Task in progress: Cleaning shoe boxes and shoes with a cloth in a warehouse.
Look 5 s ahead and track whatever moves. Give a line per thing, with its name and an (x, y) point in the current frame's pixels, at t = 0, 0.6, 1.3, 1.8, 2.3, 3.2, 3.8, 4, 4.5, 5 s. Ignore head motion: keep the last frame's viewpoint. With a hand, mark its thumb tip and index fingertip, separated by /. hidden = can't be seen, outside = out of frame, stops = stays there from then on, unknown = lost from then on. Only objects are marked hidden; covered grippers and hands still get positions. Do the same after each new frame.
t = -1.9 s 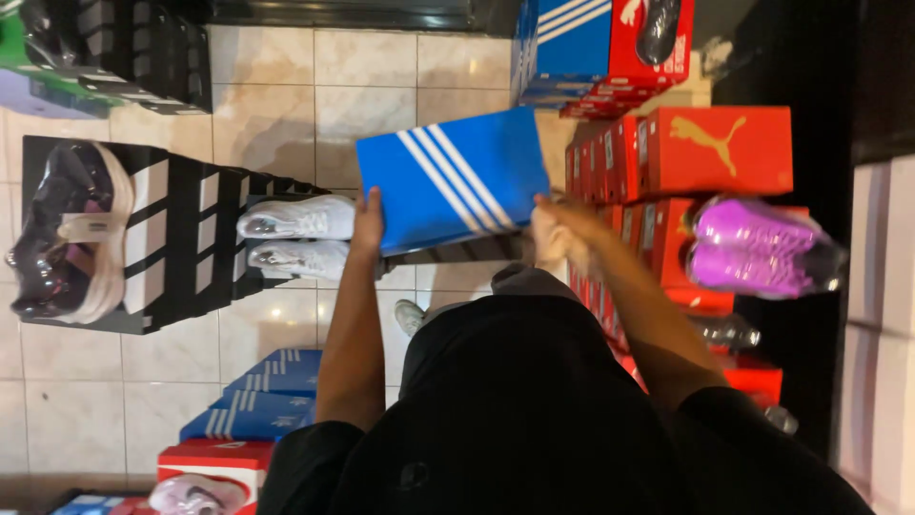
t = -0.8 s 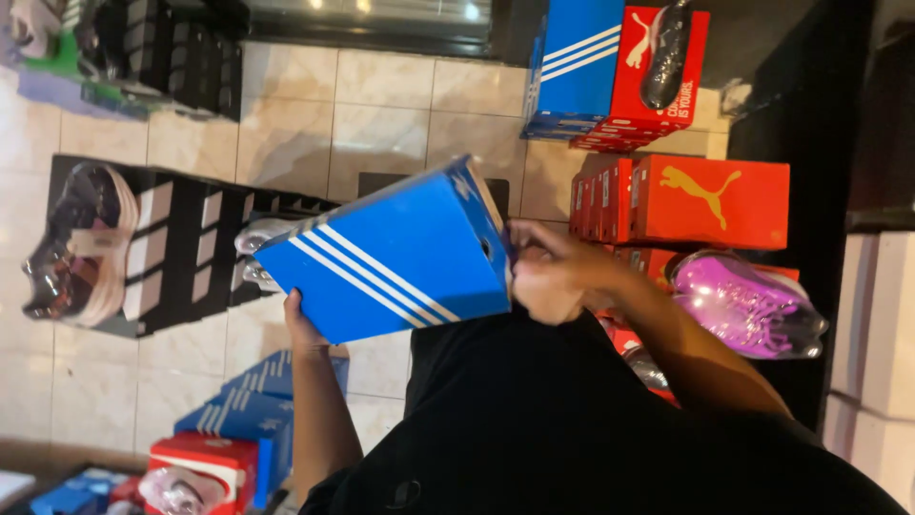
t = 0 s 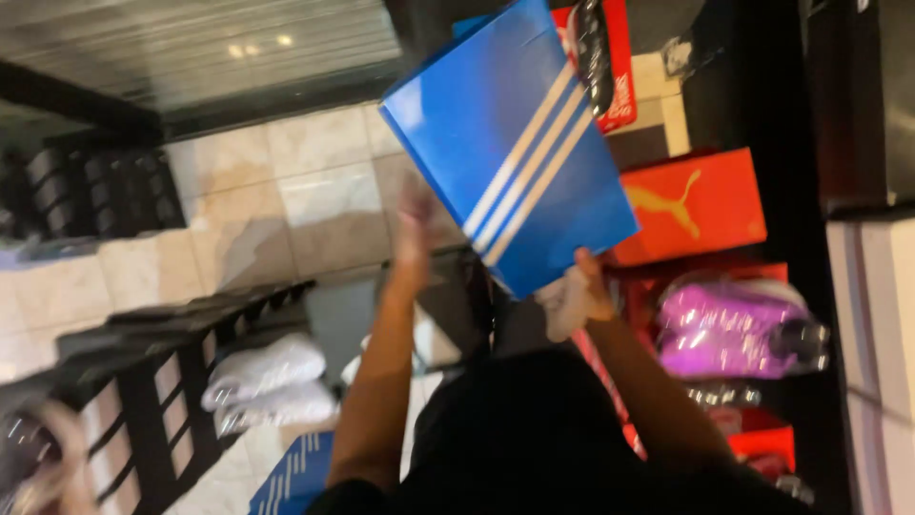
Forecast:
blue Adidas shoe box: (512, 150) (497, 130) (520, 137) (481, 78) stops
pale pink cleaning cloth: (566, 305) (510, 216) (522, 209) (558, 247) (345, 470) outside outside outside outside outside
left hand: (431, 215)/(402, 167) (479, 134)/(458, 126) (494, 119)/(471, 116) (540, 255)/(533, 217) (372, 466)/(378, 466) outside outside outside outside outside
right hand: (573, 266)/(572, 266) (528, 179)/(528, 178) (541, 179)/(535, 183) (585, 223)/(566, 218) (380, 491)/(346, 445) outside outside outside outside outside

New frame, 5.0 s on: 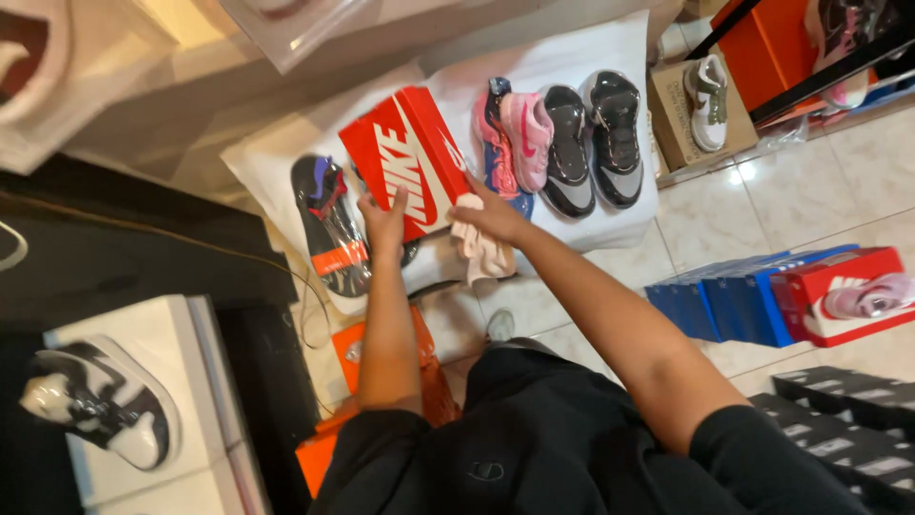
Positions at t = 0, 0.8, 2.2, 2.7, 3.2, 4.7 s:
pale pink cleaning cloth: (482, 243) outside outside outside outside outside
red Nike shoe box: (406, 162) outside outside outside outside outside
left hand: (406, 187)/(372, 192) (810, 466)/(825, 379) outside outside outside outside
right hand: (444, 216)/(458, 177) (809, 491)/(847, 464) outside outside outside outside

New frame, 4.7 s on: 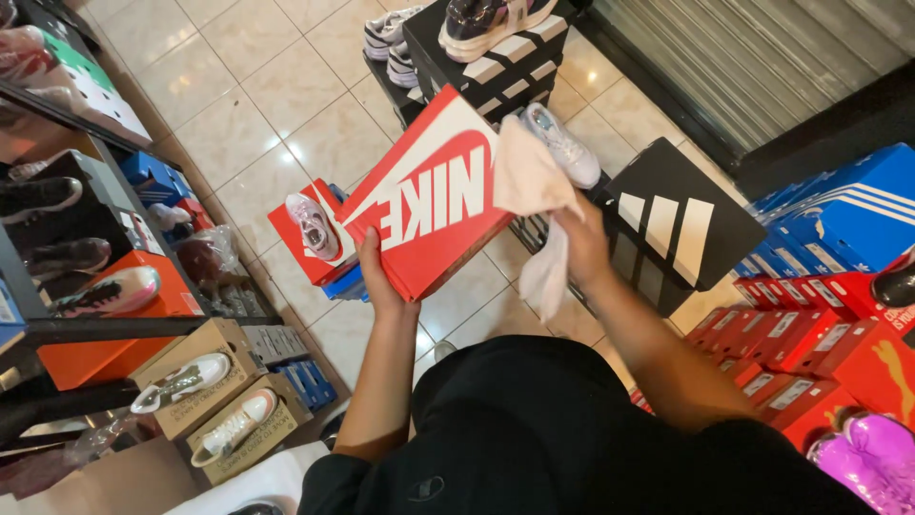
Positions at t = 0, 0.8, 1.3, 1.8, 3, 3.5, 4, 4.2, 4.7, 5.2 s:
pale pink cleaning cloth: (535, 193) (491, 259) (693, 341) (769, 313) (656, 267) (785, 362) (775, 344) (842, 363) outside (896, 318)
red Nike shoe box: (426, 196) (508, 210) (734, 269) (828, 244) (761, 262) (760, 247) (831, 253) outside outside outside
left hand: (374, 220)/(373, 211) (438, 229)/(417, 216) (668, 240)/(652, 208) (700, 213)/(696, 199) (604, 253)/(596, 249) (688, 229)/(680, 206) (686, 243)/(669, 231) (774, 258)/(763, 240) outside/(893, 229) outside/(877, 279)
right hand: (546, 206)/(545, 178) (508, 293)/(502, 271) (720, 302)/(726, 297) (812, 276)/(803, 276) (660, 297)/(653, 285) (788, 320)/(780, 305) (782, 289)/(767, 292) (848, 305)/(830, 305) outside outside

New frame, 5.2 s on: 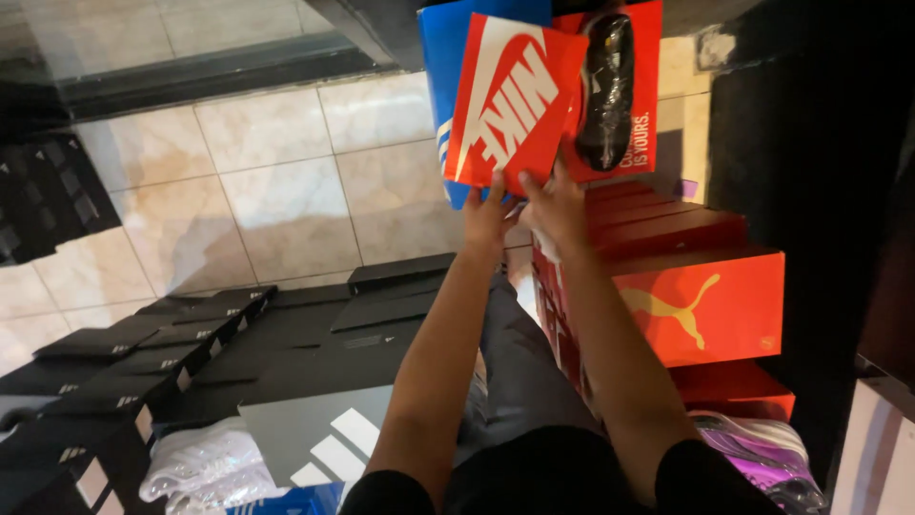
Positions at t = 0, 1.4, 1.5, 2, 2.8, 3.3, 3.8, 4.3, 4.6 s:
pale pink cleaning cloth: (532, 217) outside outside outside outside outside outside outside outside
red Nike shoe box: (515, 103) (436, 226) stops
left hand: (498, 170)/(485, 171) outside outside outside outside outside outside outside outside
right hand: (510, 173)/(541, 153) outside outside outside outside outside outside outside outside

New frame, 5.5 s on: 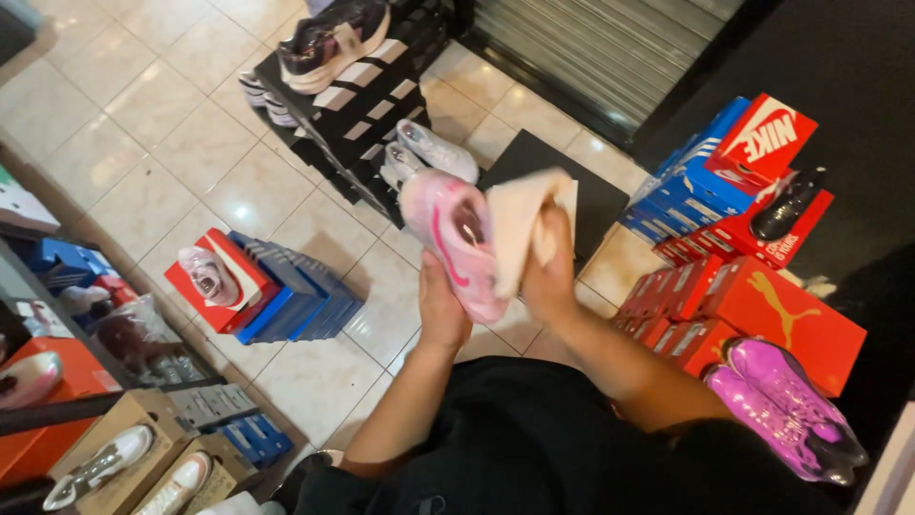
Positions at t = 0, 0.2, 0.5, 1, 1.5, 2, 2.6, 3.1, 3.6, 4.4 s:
pale pink cleaning cloth: (523, 222) (492, 257) (468, 213) (504, 212) (391, 201) (452, 175) (669, 178) (708, 221) (752, 250) (803, 182)
small pink sneaker with magenta swoosh: (456, 240) (487, 210) (458, 234) (346, 143) (385, 192) (388, 193) (693, 94) (822, 104) (897, 51) (914, 93)
left hand: (427, 259)/(452, 228) (434, 251)/(459, 225) (428, 232)/(457, 219) (403, 212)/(403, 159) (398, 206)/(425, 188) (428, 203)/(450, 176) (611, 190)/(580, 136) (688, 221)/(644, 158) (764, 169)/(729, 129) (814, 164)/(810, 132)
right hand: (505, 245)/(522, 221) (495, 288)/(518, 243) (474, 243)/(492, 207) (482, 221)/(500, 200) (414, 211)/(424, 203) (465, 216)/(457, 186) (629, 205)/(633, 197) (686, 230)/(682, 220) (756, 232)/(757, 219) (799, 174)/(820, 174)

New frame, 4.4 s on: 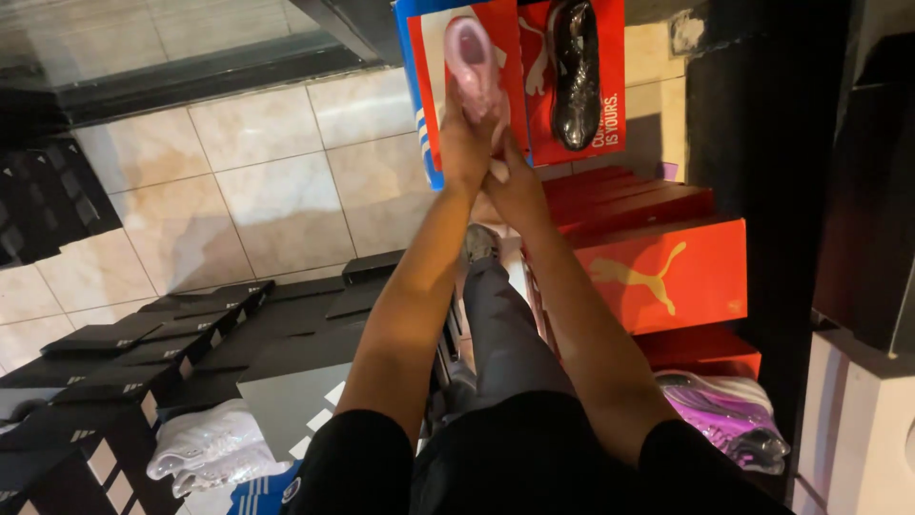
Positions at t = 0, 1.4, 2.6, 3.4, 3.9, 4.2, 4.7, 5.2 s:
pale pink cleaning cloth: (496, 164) outside outside outside outside outside outside outside
small pink sneaker with magenta swoosh: (473, 72) outside hidden hidden hidden hidden hidden hidden
left hand: (492, 114)/(451, 77) outside outside outside outside outside outside outside
right hand: (482, 169)/(507, 128) outside outside outside outside outside outside outside

